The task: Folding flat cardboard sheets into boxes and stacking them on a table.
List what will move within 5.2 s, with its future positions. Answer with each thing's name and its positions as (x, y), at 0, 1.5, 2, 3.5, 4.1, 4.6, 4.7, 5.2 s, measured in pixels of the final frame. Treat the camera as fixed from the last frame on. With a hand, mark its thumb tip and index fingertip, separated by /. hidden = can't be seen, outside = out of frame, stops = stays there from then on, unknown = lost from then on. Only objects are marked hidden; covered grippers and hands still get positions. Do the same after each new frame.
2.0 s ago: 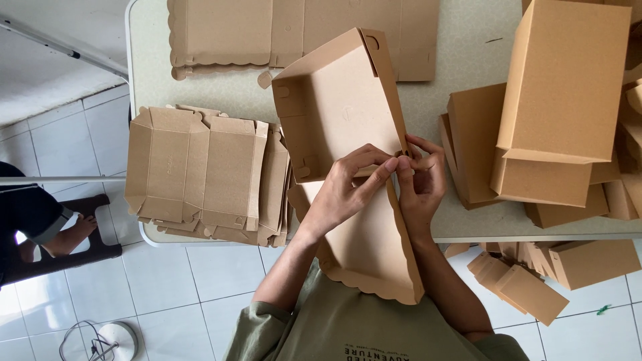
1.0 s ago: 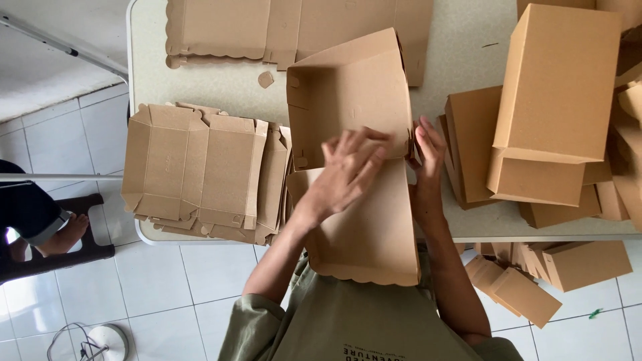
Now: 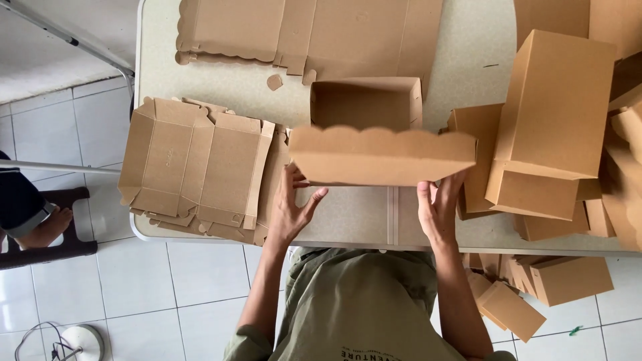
large brown cardboard box with scalloped lid: (373, 140) (352, 146) (360, 173) (359, 180) (363, 196) (354, 204) (357, 188) (340, 162)
left hand: (326, 191)/(302, 166) (299, 111)/(299, 98) (312, 129)/(314, 122) (317, 136)/(318, 140) (320, 156)/(317, 158) (328, 216)/(323, 157) (316, 190)/(292, 129) (287, 156)/(263, 143)
right hand: (422, 180)/(460, 152) (391, 108)/(399, 95) (405, 122)/(412, 113) (407, 190)/(411, 161) (396, 213)/(417, 170) (395, 219)/(426, 149) (407, 195)/(456, 139) (397, 212)/(413, 175)

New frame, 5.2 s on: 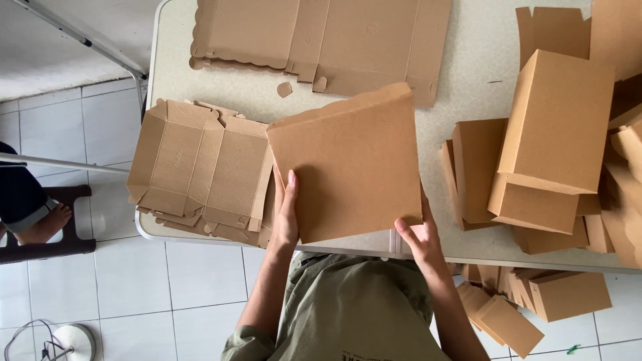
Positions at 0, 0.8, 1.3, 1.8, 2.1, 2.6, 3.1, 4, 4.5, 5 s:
large brown cardboard box with scalloped lid: (349, 168) (368, 148) (385, 145) (363, 137) (366, 130) (374, 119) (379, 121) (411, 73) (479, 54) (479, 54)
stack of small flat cardboard blanks: (216, 172) (216, 172) (216, 172) (216, 172) (216, 172) (216, 172) (218, 172) (223, 166) (233, 163) (233, 163)
left hand: (301, 160)/(275, 147) (322, 182)/(297, 165) (318, 179)/(293, 153) (295, 172)/(287, 148) (312, 175)/(298, 152) (331, 173)/(314, 146) (312, 202)/(283, 194) (316, 174)/(306, 174) stops
right hand: (403, 220)/(419, 185) (404, 221)/(408, 202) (373, 226)/(388, 199) (417, 195)/(405, 172) (369, 204)/(372, 173) (352, 186)/(366, 161) (372, 178)/(373, 169) (394, 127)/(393, 129) (377, 140)/(383, 126) (370, 165)/(365, 158)

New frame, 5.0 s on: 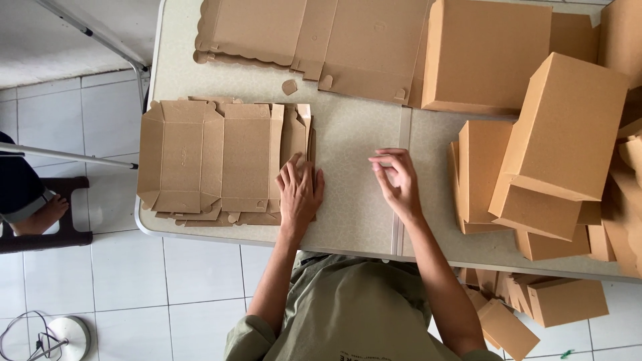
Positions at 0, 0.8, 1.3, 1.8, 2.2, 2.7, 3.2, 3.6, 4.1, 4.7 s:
small die-cut cardboard box blank: (211, 157) (211, 157) (211, 157) (211, 157) (211, 157) (210, 147) (347, 156) (356, 169) (362, 170) (359, 174)
left hand: (319, 172)/(311, 170) (325, 165)/(318, 142) (327, 161)/(325, 140) (326, 162)/(323, 143) (309, 161)/(307, 152) (269, 161)/(272, 159) (407, 229)/(409, 196) (319, 162)/(290, 136) (332, 179)/(319, 146) (339, 186)/(319, 155)
right hand: (374, 166)/(369, 159) (391, 185)/(386, 182) (395, 187)/(390, 182) (397, 186)/(393, 180) (399, 183)/(393, 179) (398, 182)/(393, 179) (435, 182)/(420, 164) (421, 183)/(434, 165) (434, 169)/(430, 138) (385, 174)/(421, 144)

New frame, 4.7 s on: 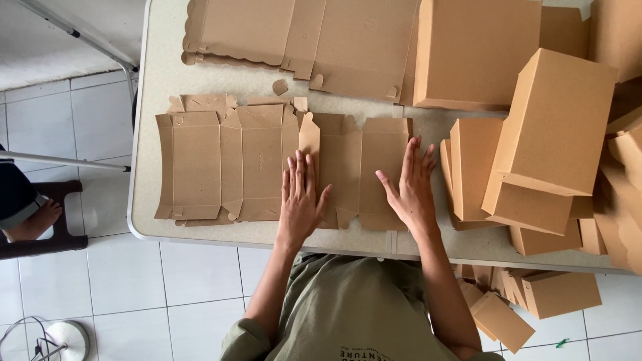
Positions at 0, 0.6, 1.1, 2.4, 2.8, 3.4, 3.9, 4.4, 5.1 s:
small die-cut cardboard box blank: (351, 172) (345, 169) (348, 169) (342, 168) (348, 173) (346, 176) (345, 178) (342, 176) (337, 179)
left hand: (331, 187)/(310, 156) (342, 193)/(357, 176) (358, 187)/(357, 158) (368, 195)/(369, 172) (371, 151)/(368, 112) (379, 173)/(374, 144) (376, 170)/(362, 136) (369, 173)/(378, 160) (358, 188)/(353, 165)
right hand: (377, 173)/(411, 141) (374, 183)/(392, 144) (355, 193)/(359, 164) (382, 195)/(388, 180) (378, 208)/(389, 185) (381, 173)/(394, 136) (395, 181)/(404, 157) (401, 199)/(415, 173) (412, 194)/(437, 173)

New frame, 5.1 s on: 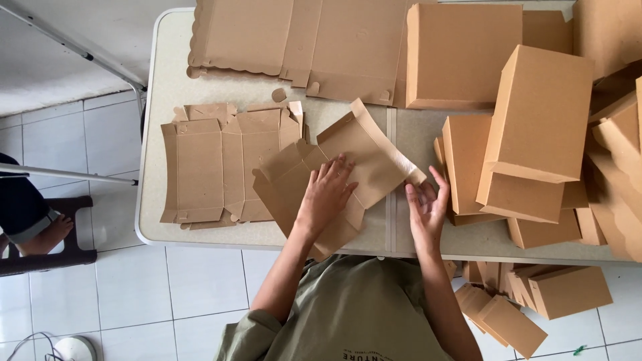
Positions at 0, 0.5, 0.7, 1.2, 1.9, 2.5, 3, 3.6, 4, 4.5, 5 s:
small die-cut cardboard box blank: (337, 178) (349, 199) (353, 197) (352, 199) (354, 198) (356, 197) (356, 197) (368, 181) (369, 177) (370, 175) (368, 169)
left hand: (358, 187)/(352, 165) (344, 173)/(344, 163) (324, 157)/(299, 128) (339, 160)/(326, 127) (357, 161)/(339, 131) (335, 205)/(317, 197) (332, 208)/(316, 173) (336, 201)/(308, 164) (338, 202)/(325, 164) (343, 198)/(344, 174) (345, 195)/(341, 173)
right hand: (409, 189)/(433, 168) (379, 175)/(399, 148) (396, 166)/(405, 138) (361, 175)/(386, 136) (365, 168)/(383, 134) (397, 185)/(399, 176) (390, 200)/(399, 181) (408, 181)/(427, 157) (400, 181)/(402, 165) (396, 185)/(394, 177) (391, 182)/(390, 170)

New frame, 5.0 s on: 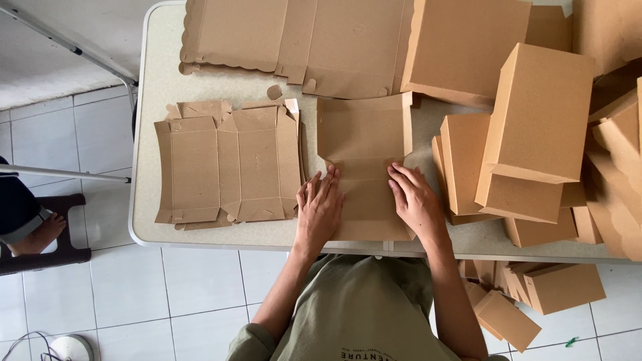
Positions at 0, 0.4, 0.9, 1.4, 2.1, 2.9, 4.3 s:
small die-cut cardboard box blank: (365, 169) (363, 169) (363, 168) (360, 168) (358, 169) (345, 145) (345, 125)
left hand: (342, 196)/(338, 173) (342, 195)/(337, 172) (320, 208)/(307, 191) (324, 206)/(326, 193) (325, 206)/(319, 199) (317, 161)/(314, 156) (327, 193)/(320, 170)
right hand: (388, 182)/(387, 170) (388, 185)/(386, 170) (404, 202)/(430, 174) (392, 201)/(399, 177) (386, 202)/(397, 188) (398, 200)/(393, 179) (384, 184)/(388, 159)

